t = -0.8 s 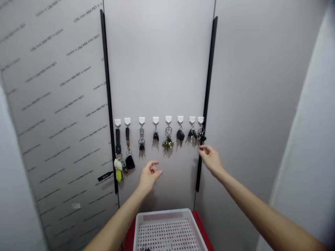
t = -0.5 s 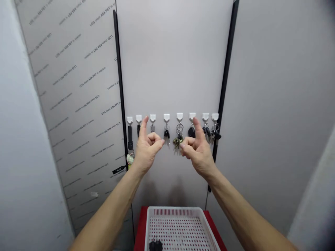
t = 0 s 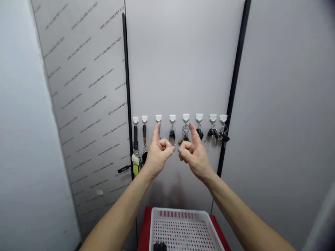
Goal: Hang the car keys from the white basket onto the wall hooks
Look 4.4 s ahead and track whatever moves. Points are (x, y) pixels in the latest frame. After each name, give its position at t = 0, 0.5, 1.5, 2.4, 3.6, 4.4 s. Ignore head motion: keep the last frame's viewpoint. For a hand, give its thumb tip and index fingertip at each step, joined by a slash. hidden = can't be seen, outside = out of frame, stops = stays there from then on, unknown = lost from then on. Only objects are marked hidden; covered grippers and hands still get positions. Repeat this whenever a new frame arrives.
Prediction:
keychain with black strap and yellow-green charm: (136, 155) (136, 141) (134, 148) (167, 219) (174, 233) (174, 233)
black key fob with braided strap: (144, 148) (146, 150) (142, 137) (169, 202) (181, 223) (181, 223)
small black key bunch: (172, 136) (172, 135) (171, 194) hidden hidden hidden
key bunch with green-gold charms: (185, 137) (185, 137) (185, 137) (185, 137) (196, 129) (201, 241)
left hand: (175, 148)/(160, 125) (148, 145)/(135, 139) (143, 127)/(143, 124) (177, 203)/(176, 195) (159, 132)/(157, 133) (184, 211)/(184, 203)
right hand: (179, 149)/(190, 125) (170, 139)/(175, 131) (177, 185)/(178, 191) (192, 166)/(189, 164) (193, 117)/(194, 120) (204, 186)/(199, 187)

